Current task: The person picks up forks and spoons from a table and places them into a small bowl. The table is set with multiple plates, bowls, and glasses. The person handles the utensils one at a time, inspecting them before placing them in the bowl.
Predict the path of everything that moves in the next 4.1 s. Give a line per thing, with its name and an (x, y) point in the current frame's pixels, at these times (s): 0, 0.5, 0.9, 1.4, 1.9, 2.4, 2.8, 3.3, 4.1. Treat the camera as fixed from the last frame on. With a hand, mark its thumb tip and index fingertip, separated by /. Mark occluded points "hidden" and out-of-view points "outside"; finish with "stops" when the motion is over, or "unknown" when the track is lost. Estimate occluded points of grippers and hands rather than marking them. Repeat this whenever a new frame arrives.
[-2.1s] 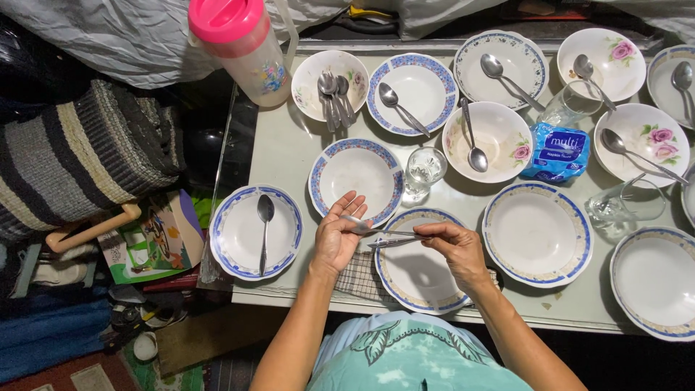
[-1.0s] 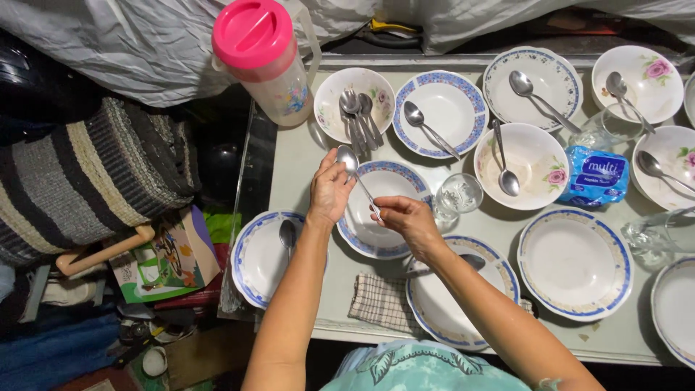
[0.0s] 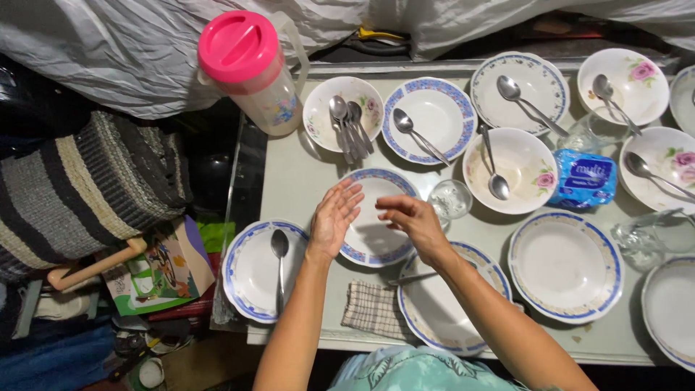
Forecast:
plain metal spoon: (420, 277) (420, 277) (448, 279) (485, 287) (498, 292) (508, 296) stops
left hand: (337, 190)/(348, 178) (412, 265)/(414, 249) (416, 280)/(421, 276) (446, 292)/(450, 284) (454, 293)/(456, 292) (462, 292)/(463, 294) (460, 296)/(457, 291) (461, 290)/(466, 289) (461, 291)/(471, 285)
right hand: (386, 214)/(380, 198) (486, 266)/(479, 252) (485, 275)/(477, 258) (496, 255)/(482, 252) (503, 255)/(487, 255) (512, 253)/(498, 256) (517, 252)/(500, 249) (513, 265)/(506, 255) (509, 263)/(503, 252)

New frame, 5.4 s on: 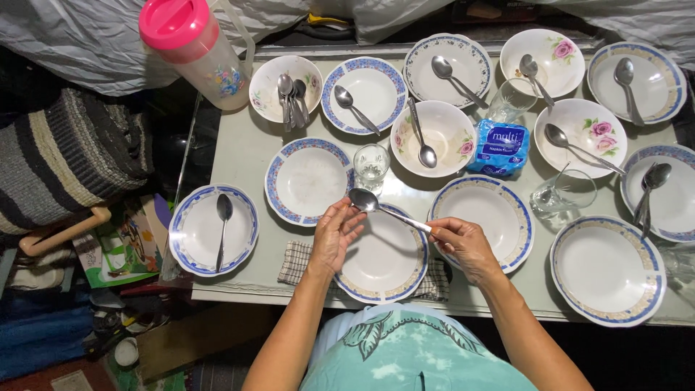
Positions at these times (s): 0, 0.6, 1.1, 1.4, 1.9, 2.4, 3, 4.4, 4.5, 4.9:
plain metal spoon: (389, 213) (390, 218) (390, 217) (389, 216) (391, 225) (388, 230) (379, 225) (382, 227) stops
left hand: (344, 206)/(348, 200) (344, 210)/(347, 205) (342, 211)/(347, 207) (342, 210)/(349, 206) (351, 228)/(346, 199) (354, 229)/(352, 201) (348, 232)/(345, 199) (353, 225)/(340, 192) (352, 224)/(340, 191) (353, 216)/(351, 200)
right hand: (431, 230)/(427, 223) (434, 226)/(430, 222) (436, 223)/(430, 220) (434, 225)/(429, 219) (434, 230)/(432, 215) (433, 232)/(430, 224) (430, 234)/(425, 220) (423, 239)/(422, 228) stops

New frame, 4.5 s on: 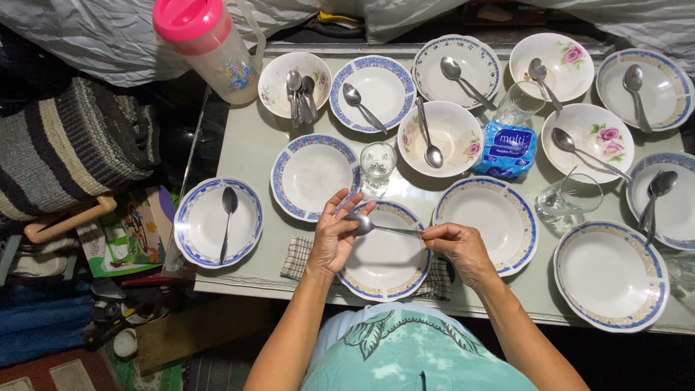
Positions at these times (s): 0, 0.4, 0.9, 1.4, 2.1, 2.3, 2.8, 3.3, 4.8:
plain metal spoon: (387, 228) (388, 233) (385, 229) (382, 224) (381, 224) (381, 224) (379, 223) (378, 227) (372, 225)
left hand: (356, 224)/(345, 191) (357, 216)/(355, 201) (357, 234)/(353, 198) (343, 208)/(348, 196) (337, 203)/(352, 194) (329, 202)/(352, 194) (329, 201)/(348, 196) (330, 203)/(341, 195) (335, 208)/(335, 196)
right hand: (426, 243)/(425, 232) (425, 246)/(426, 231) (424, 241)/(424, 226) (426, 238)/(424, 224) (423, 240)/(418, 230) (424, 239)/(419, 230) (422, 240)/(418, 235) (418, 247)/(418, 232) (412, 238)/(411, 222)

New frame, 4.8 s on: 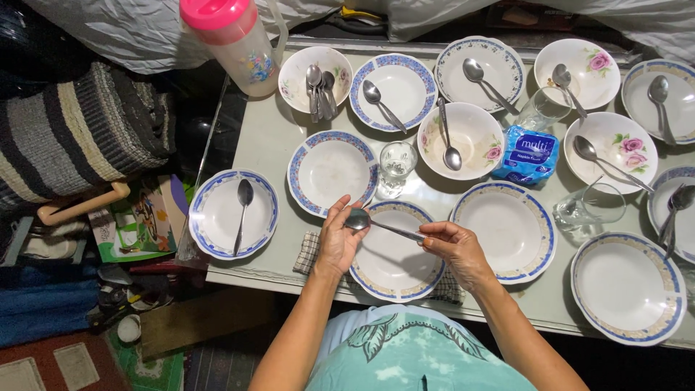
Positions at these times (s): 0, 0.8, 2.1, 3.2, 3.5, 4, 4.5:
plain metal spoon: (384, 227) (367, 219) (347, 220) (328, 166) (323, 136) (315, 120) (316, 93)
left hand: (347, 207)/(347, 196) (326, 206)/(334, 194) (324, 216)/(325, 189) (307, 149)/(308, 138) (304, 131)/(309, 125) (299, 125)/(310, 122) (291, 129)/(306, 125)
right hand: (424, 242)/(424, 226) (403, 243)/(403, 234) (386, 236)/(384, 229) (355, 194)/(356, 182) (338, 164)/(340, 152) (326, 150)/(329, 138) (328, 155)/(330, 140)

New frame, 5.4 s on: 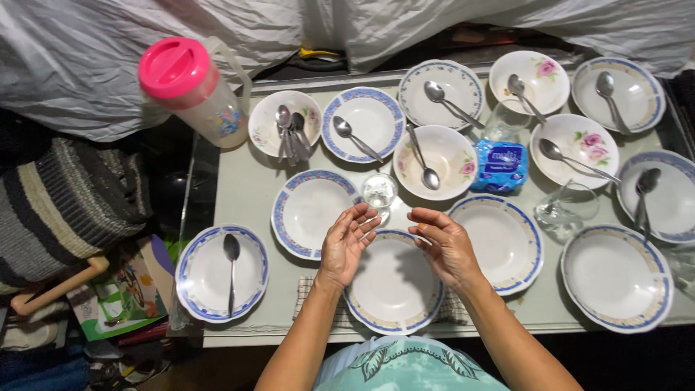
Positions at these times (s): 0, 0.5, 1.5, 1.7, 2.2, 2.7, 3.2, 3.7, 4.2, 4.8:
metal spoon with patterned handle: (421, 160) (421, 160) (421, 160) (423, 151) (457, 139) (487, 185) (498, 228) (498, 246) (503, 255) (497, 256)
left hand: (348, 213)/(364, 204) (396, 224)/(410, 219) (401, 168)/(401, 167) (400, 166)/(402, 168) (408, 176)/(405, 173) (410, 211)/(408, 193) (399, 222)/(407, 210) (404, 232)/(413, 222) (408, 237)/(409, 222) (413, 242)/(407, 218)
right hand: (419, 226)/(416, 209) (478, 247)/(475, 232) (425, 182)/(419, 167) (414, 178)/(411, 164) (435, 170)/(429, 151) (481, 198)/(471, 170) (510, 228)/(506, 194) (507, 228)/(498, 217) (507, 237)/(494, 230) (503, 247)/(497, 233)

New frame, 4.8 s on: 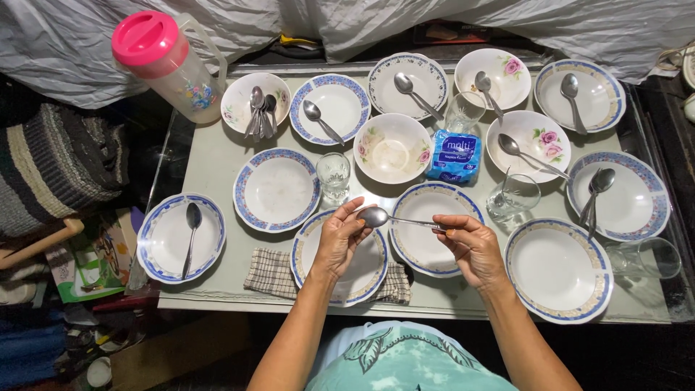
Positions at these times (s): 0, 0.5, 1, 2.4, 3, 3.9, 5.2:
metal spoon with patterned handle: (400, 219) (399, 225) (394, 221) (395, 218) (396, 219) (397, 238) (372, 228)
left hand: (363, 222)/(362, 200) (362, 226)/(361, 203) (360, 224)/(361, 197) (355, 218)/(355, 195) (353, 218)/(357, 197) (361, 223)/(357, 199) (310, 211)/(328, 195)
right hand: (449, 231)/(445, 218) (446, 225)/(436, 218) (435, 232)/(434, 221) (446, 231)/(442, 217) (445, 233)/(442, 221) (439, 237)/(438, 223) (422, 237)/(419, 219)

